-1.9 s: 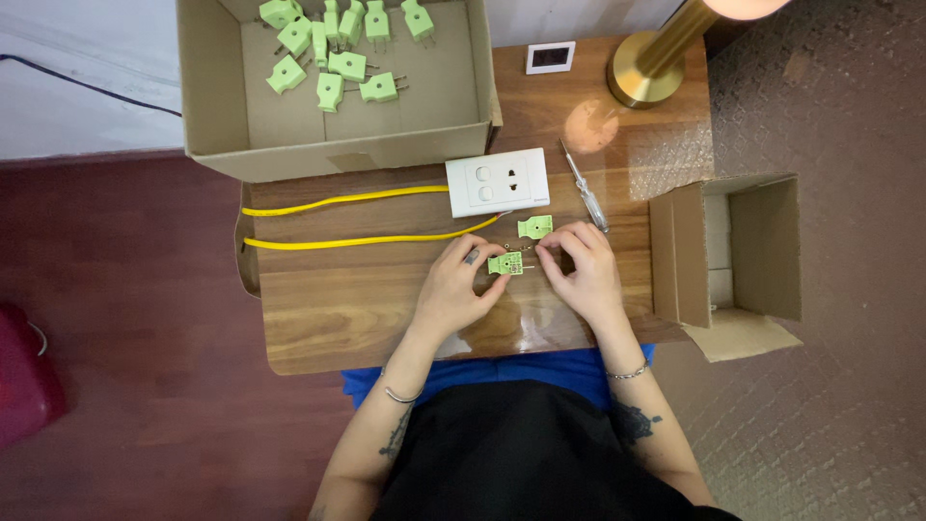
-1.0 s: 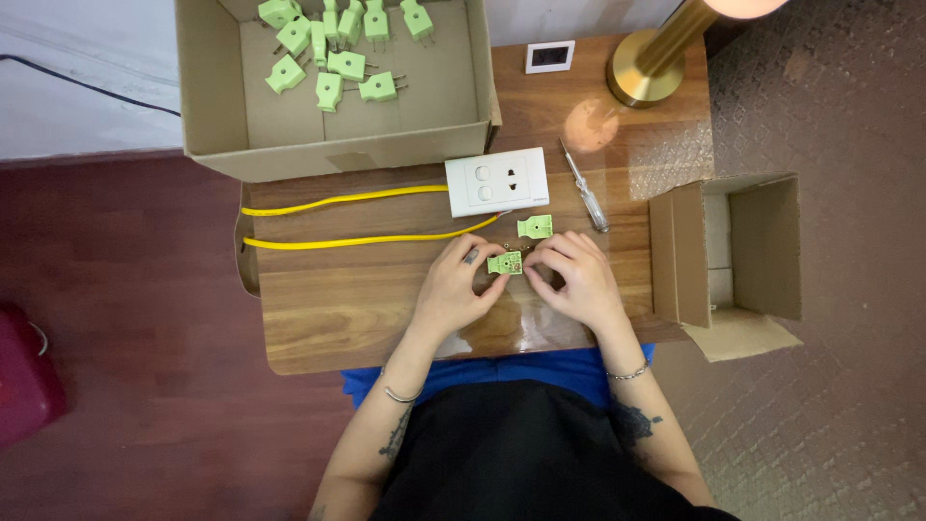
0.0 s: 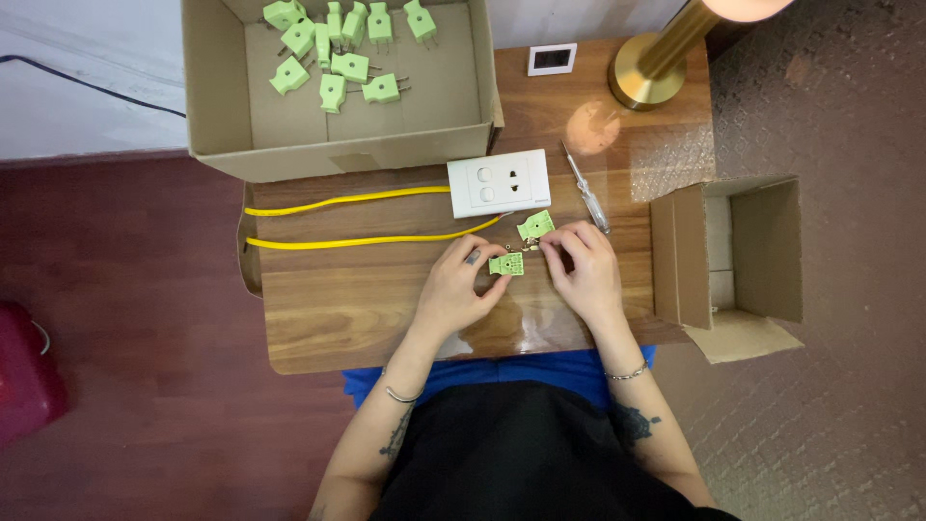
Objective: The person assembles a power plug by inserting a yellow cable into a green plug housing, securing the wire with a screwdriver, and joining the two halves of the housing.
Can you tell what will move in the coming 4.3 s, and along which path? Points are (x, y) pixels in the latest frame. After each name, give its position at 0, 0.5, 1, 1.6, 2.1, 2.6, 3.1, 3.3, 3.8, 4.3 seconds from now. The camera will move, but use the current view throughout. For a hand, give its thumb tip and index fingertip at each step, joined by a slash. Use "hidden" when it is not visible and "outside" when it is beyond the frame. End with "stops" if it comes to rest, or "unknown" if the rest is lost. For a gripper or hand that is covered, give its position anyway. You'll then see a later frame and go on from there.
yellow cable: (373, 240) (373, 240) (373, 240) (374, 250) (371, 260) stops
left hand: (504, 279)/(504, 255) (505, 280)/(504, 256) (492, 261)/(498, 249) (486, 242)/(486, 239) (484, 268)/(486, 266) (469, 269)/(487, 271) (482, 269)/(487, 267) stops
right hand: (544, 245)/(545, 244) (533, 257)/(533, 249) (518, 275)/(521, 257) (518, 276)/(519, 254) (520, 274)/(520, 254) (519, 275)/(520, 255) (519, 273)/(520, 253) (518, 273)/(520, 253) (540, 256)/(539, 253) (539, 254)/(539, 251)

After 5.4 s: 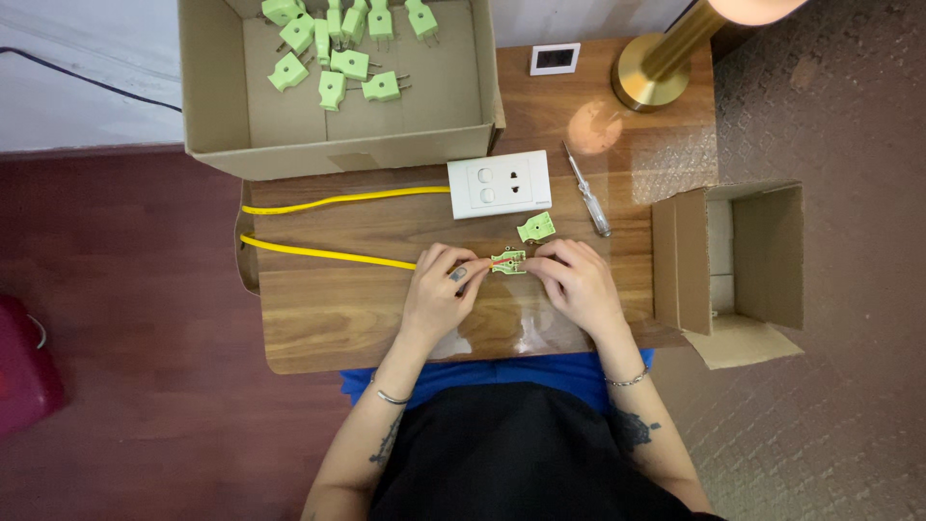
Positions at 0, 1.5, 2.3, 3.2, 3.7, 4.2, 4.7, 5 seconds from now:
metal plug prong: hidden (537, 244) (534, 246) (522, 256) (524, 255) stops
right hand: (534, 265)/(530, 270) (546, 249)/(547, 248) (545, 247)/(544, 248) (539, 256)/(532, 260) (531, 257)/(528, 254) (521, 267)/(524, 256) (529, 259)/(529, 251) (552, 241)/(535, 231)

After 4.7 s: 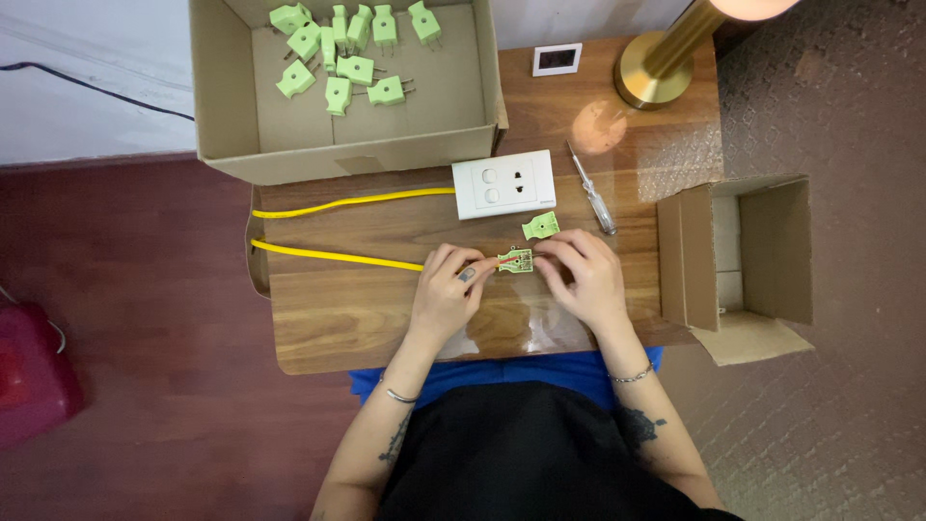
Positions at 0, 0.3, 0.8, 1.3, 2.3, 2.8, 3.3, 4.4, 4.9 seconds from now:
green plug housing cover half: (541, 226) (538, 226) (543, 233) (550, 232) (549, 231) (549, 232) (525, 256) (515, 262) (515, 262)
right hand: (535, 258)/(534, 250) (557, 240)/(540, 230) (550, 241)/(546, 230) (550, 241)/(555, 220) (554, 246)/(558, 218) (549, 248)/(555, 222) (527, 269)/(529, 243) (520, 274)/(518, 250) (520, 273)/(518, 251)

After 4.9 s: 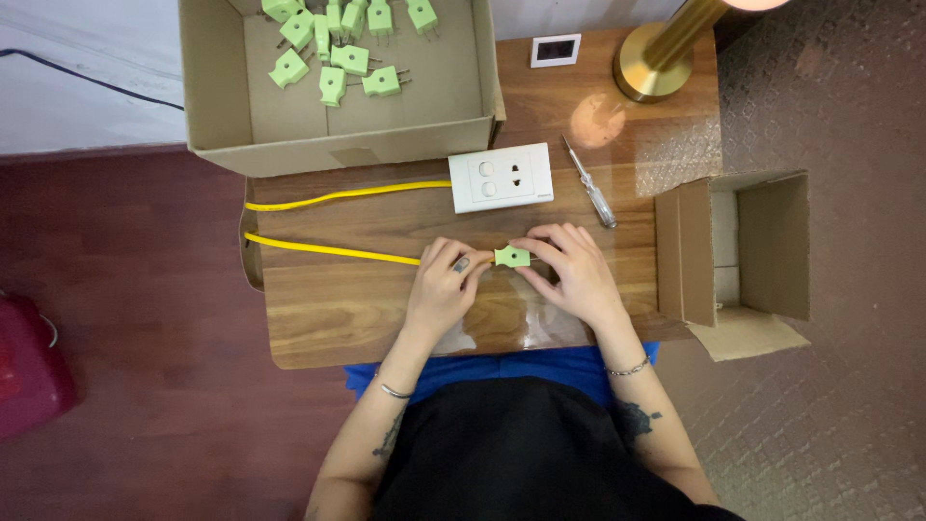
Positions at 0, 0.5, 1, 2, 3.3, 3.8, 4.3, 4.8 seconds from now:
left hand: (487, 261)/(491, 256) (509, 270)/(512, 249) (509, 271)/(512, 257) (509, 273)/(511, 273) (491, 251)/(494, 254) (485, 250)/(488, 246) (489, 251)/(489, 246) (493, 254)/(493, 248)

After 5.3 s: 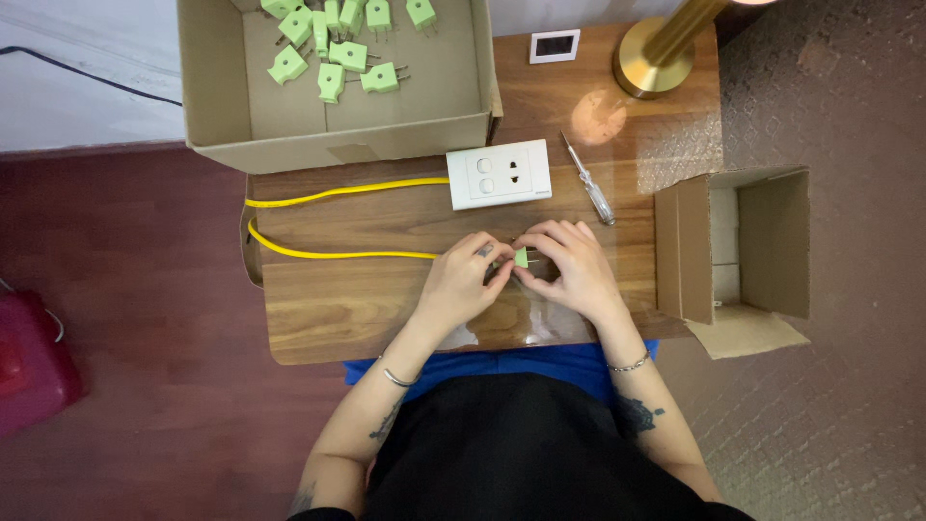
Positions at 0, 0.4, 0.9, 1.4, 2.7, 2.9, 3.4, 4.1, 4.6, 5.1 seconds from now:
green plug housing base half: (519, 258) (519, 258) (514, 258) (517, 257) (515, 261) (510, 250) (503, 227) stops
green plug housing cover half: (521, 258) (520, 258) (516, 258) (517, 259) (515, 261) (510, 248) (503, 225) stops
metal plug prong: hidden hidden hidden hidden (535, 252) (529, 234) (518, 212) stops
left hand: (509, 267)/(509, 259) (509, 265)/(509, 259) (507, 266)/(507, 256) (507, 272)/(508, 263) (508, 274)/(510, 258) (508, 262)/(510, 245) (499, 236)/(501, 229) stops
right hand: (519, 270)/(517, 247) (519, 271)/(519, 247) (517, 271)/(518, 246) (517, 269)/(518, 246) (520, 265)/(524, 247) (534, 247)/(534, 226) (529, 245)/(528, 239) (519, 242)/(518, 241) (527, 233)/(525, 235) (512, 231)/(511, 231)

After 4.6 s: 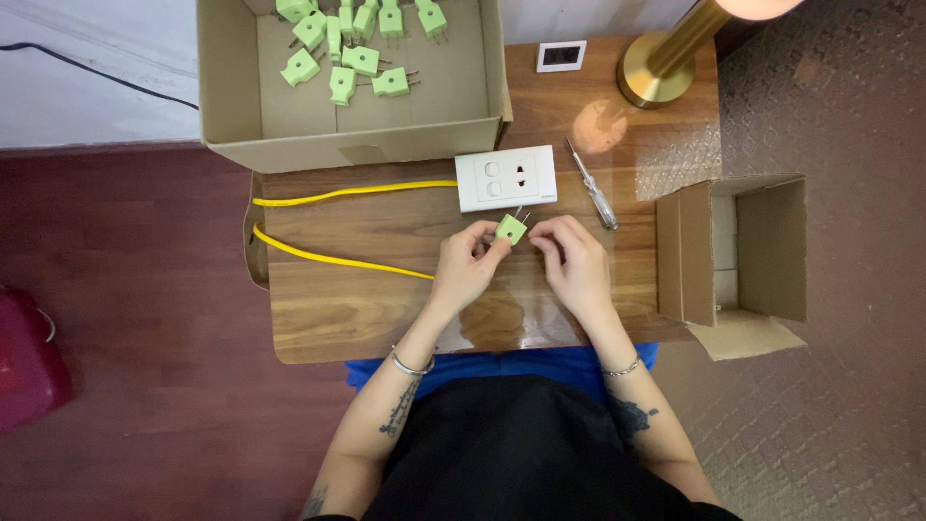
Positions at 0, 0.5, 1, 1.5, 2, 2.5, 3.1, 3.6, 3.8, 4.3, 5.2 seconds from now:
clear-handled screwdriver: (593, 187) (593, 187) (593, 187) (593, 187) (593, 188) (613, 218) (565, 268) (555, 264) (555, 264) stops
right hand: (534, 236)/(531, 238) (519, 234)/(517, 234) (515, 237)/(520, 234) (535, 229)/(536, 221) (596, 212)/(612, 203) (617, 229)/(629, 221) (577, 282)/(569, 275) (572, 282)/(564, 276) (570, 284)/(567, 272) (558, 275)/(571, 253) (563, 270)/(571, 239)

